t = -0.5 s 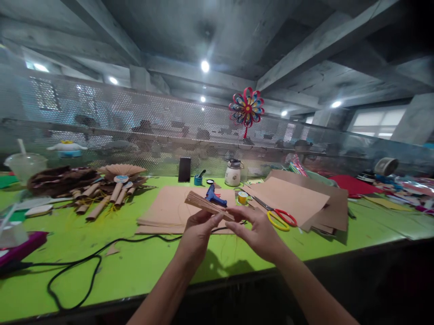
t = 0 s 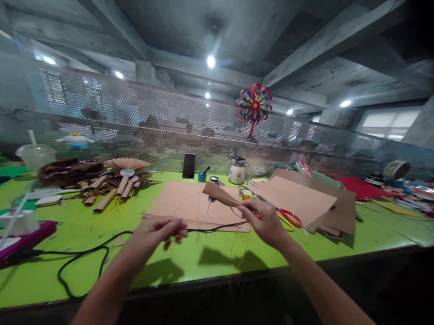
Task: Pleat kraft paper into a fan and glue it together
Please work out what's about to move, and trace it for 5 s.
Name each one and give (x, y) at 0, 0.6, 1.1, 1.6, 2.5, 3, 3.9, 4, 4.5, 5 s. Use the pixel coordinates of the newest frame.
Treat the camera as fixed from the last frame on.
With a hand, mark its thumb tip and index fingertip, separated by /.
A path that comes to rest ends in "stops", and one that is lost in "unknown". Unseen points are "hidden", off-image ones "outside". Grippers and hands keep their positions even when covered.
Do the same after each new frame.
pleated kraft paper strip: (222, 197) (212, 207) (208, 209) (210, 219) (207, 207) (209, 202) (206, 193) (211, 189) (214, 189) (214, 203)
yellow string: (234, 226) (232, 243) (222, 218) (216, 225) (228, 239) (225, 236) (229, 227) stops
left hand: (186, 226)/(189, 232) (215, 217)/(208, 224) (213, 215)/(205, 220) (213, 223)/(207, 229) (213, 209)/(213, 210) (212, 204)/(209, 208) (190, 197)/(191, 197) unknown
right hand: (240, 209)/(237, 211) (215, 213)/(219, 219) (216, 190)/(218, 197) (219, 195)/(222, 201) (221, 193)/(225, 201) (225, 204)/(224, 208) (224, 194)/(222, 196) (227, 190)/(226, 192) (228, 190)/(228, 191) (215, 204)/(214, 204)

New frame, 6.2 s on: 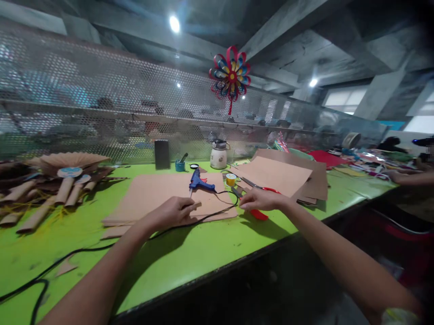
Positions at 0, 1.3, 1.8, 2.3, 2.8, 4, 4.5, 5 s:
pleated kraft paper strip: (183, 220) (184, 213) stops
left hand: (200, 214)/(199, 213) (195, 207)/(192, 214) (195, 207)/(191, 216) (196, 206)/(191, 215) (195, 207)/(191, 215) (195, 207)/(186, 219) (195, 207)/(187, 217) (195, 210)/(186, 221)
right hand: (243, 208)/(242, 208) (251, 163)/(249, 166) (248, 163)/(244, 168) (237, 165)/(235, 170) (235, 167)/(233, 173) (227, 174)/(225, 178) stops

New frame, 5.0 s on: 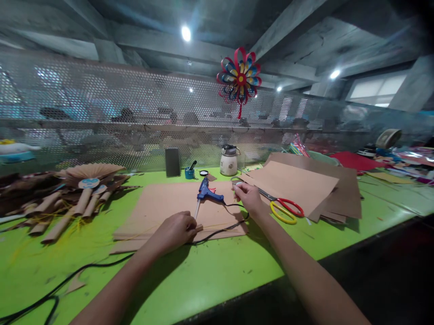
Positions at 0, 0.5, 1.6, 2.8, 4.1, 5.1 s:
left hand: (202, 226)/(193, 237) (200, 226)/(193, 234) (196, 213)/(193, 215) (192, 206)/(191, 209) (187, 206)/(191, 203) (183, 200)/(185, 193)
right hand: (234, 187)/(233, 192) (233, 188)/(232, 192) (232, 189)/(231, 195) (215, 204)/(215, 212) (230, 190)/(228, 196) (220, 200)/(218, 205)

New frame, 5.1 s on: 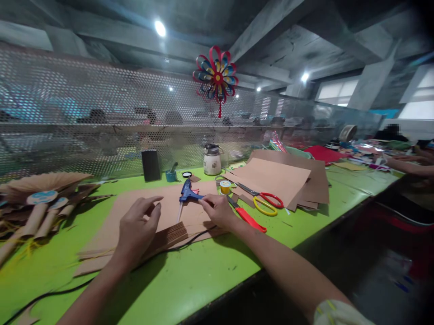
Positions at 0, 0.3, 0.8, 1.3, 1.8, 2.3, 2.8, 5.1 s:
pleated kraft paper strip: (165, 238) (165, 238) (168, 238) (170, 237) (170, 238) (172, 238) (174, 235) (171, 241)
blue hot glue gun: (189, 192) (189, 192) (189, 192) (189, 192) (187, 194) (203, 177) (203, 201) (200, 213)
left hand: (161, 206)/(164, 198) (163, 207)/(166, 202) (180, 222)/(174, 212) (179, 239)/(173, 229) (177, 239)/(173, 237) (181, 234)/(175, 234) (182, 233)/(177, 234) (176, 242)/(179, 231)
right hand: (202, 201)/(201, 207) (202, 203)/(201, 208) (203, 201)/(202, 208) (206, 194)/(203, 199) (196, 205)/(195, 196) (203, 183)/(203, 182) (211, 207)/(208, 215) (203, 227)/(200, 219)

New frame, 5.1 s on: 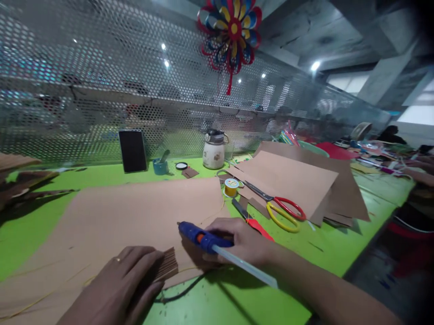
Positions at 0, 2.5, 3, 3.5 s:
pleated kraft paper strip: (155, 270) (139, 250) (134, 254) (134, 254)
blue hot glue gun: (203, 239) (181, 203) stops
kraft paper sheet: (290, 179) hidden hidden (366, 108)
left hand: (162, 280)/(167, 259) (149, 266)/(154, 240) unknown

